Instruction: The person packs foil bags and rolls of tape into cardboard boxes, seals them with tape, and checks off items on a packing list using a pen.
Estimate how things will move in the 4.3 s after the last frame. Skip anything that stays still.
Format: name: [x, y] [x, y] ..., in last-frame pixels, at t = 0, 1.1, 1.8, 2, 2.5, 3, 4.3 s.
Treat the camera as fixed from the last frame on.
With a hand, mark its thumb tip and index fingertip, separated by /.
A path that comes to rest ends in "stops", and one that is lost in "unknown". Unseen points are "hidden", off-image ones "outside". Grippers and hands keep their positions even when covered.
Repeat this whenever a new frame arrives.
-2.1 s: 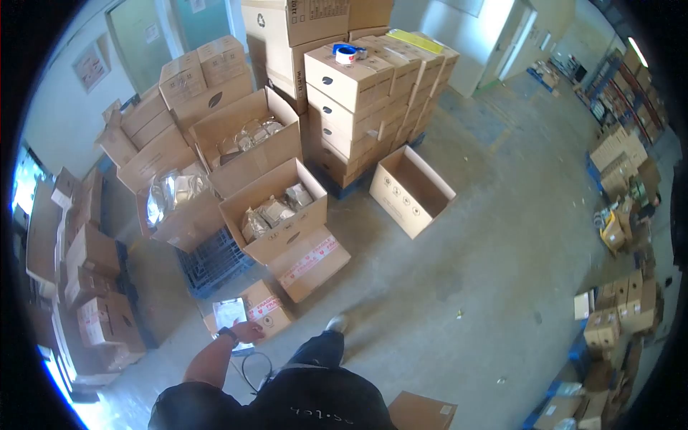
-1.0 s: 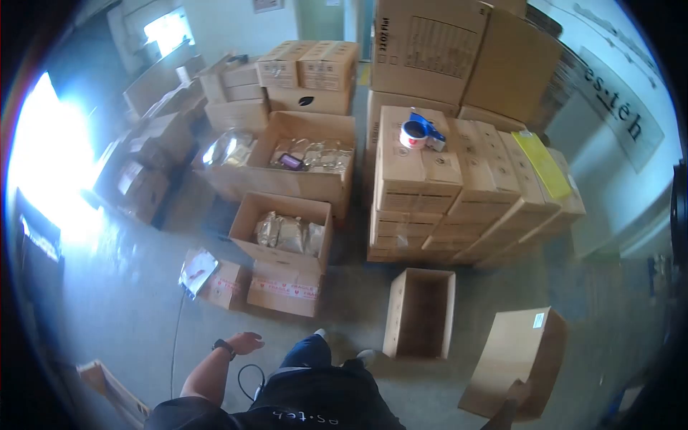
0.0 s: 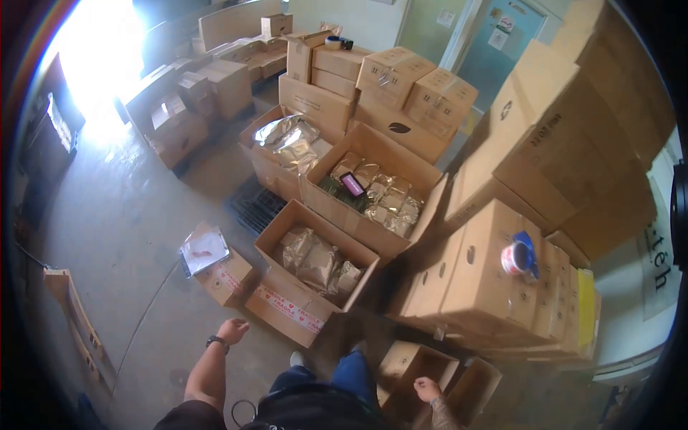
small open cardboard box of foil bags: [317, 258] [302, 286] [300, 302] [301, 305] [300, 303] [302, 296] [330, 293]
left hand: [248, 330]/[243, 326] [273, 305]/[273, 310] [258, 262]/[249, 248] [256, 260]/[255, 258] [254, 261]/[255, 261] [259, 269]/[251, 260] [170, 324]/[170, 326]
right hand: [414, 388]/[417, 387] [327, 337]/[331, 348] [335, 339]/[335, 346] [339, 336]/[340, 340] [337, 332]/[342, 341] [340, 308]/[344, 321] [201, 289]/[205, 285]

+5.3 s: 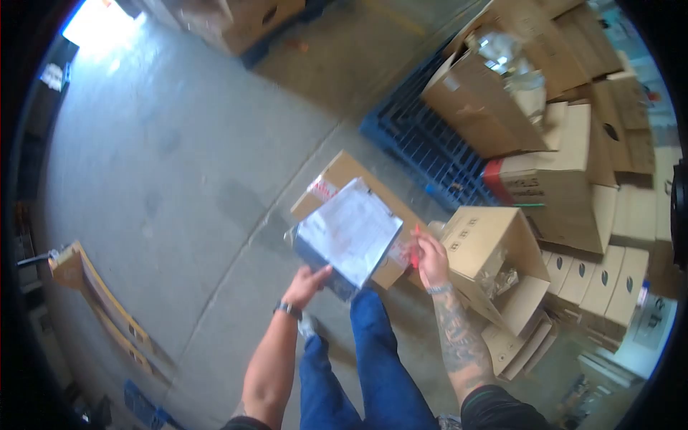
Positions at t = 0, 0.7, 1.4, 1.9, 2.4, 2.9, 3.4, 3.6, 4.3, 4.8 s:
clipboard with packing list: [347, 236] outside hidden hidden hidden hidden hidden hidden hidden hidden
red pen: [415, 247] outside hidden outside hidden hidden hidden hidden hidden hidden
left hand: [329, 268]/[325, 279] outside unknown

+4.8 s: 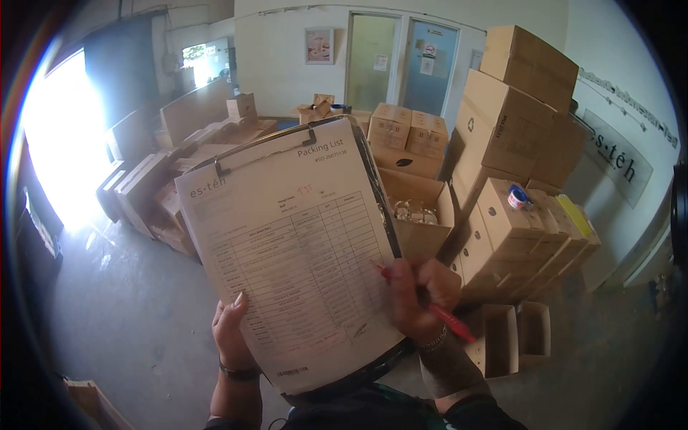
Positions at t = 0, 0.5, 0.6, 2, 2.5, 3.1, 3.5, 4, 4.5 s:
clipboard with packing list: [296, 258] [330, 257] [336, 256] [339, 262] [344, 256] [306, 277] [279, 295] [228, 282] [226, 271]
red pen: [427, 303] [494, 301] [483, 296] [481, 297] [489, 296] [423, 296] [367, 325] [308, 328] [293, 322]
left hand: [236, 299]/[255, 276] [272, 303]/[288, 280] [277, 298]/[293, 274] [286, 305]/[301, 278] [287, 299]/[302, 274] [258, 314]/[264, 298] [229, 313]/[244, 305] [180, 308]/[173, 282] [199, 335]/[182, 287]
right hand: [391, 268]/[406, 288] [481, 266]/[469, 254] [469, 262]/[461, 247] [507, 297]/[457, 271] [482, 280]/[453, 285] [413, 283]/[402, 278] [348, 312]/[341, 309] [286, 306]/[286, 301] [275, 294]/[274, 294]

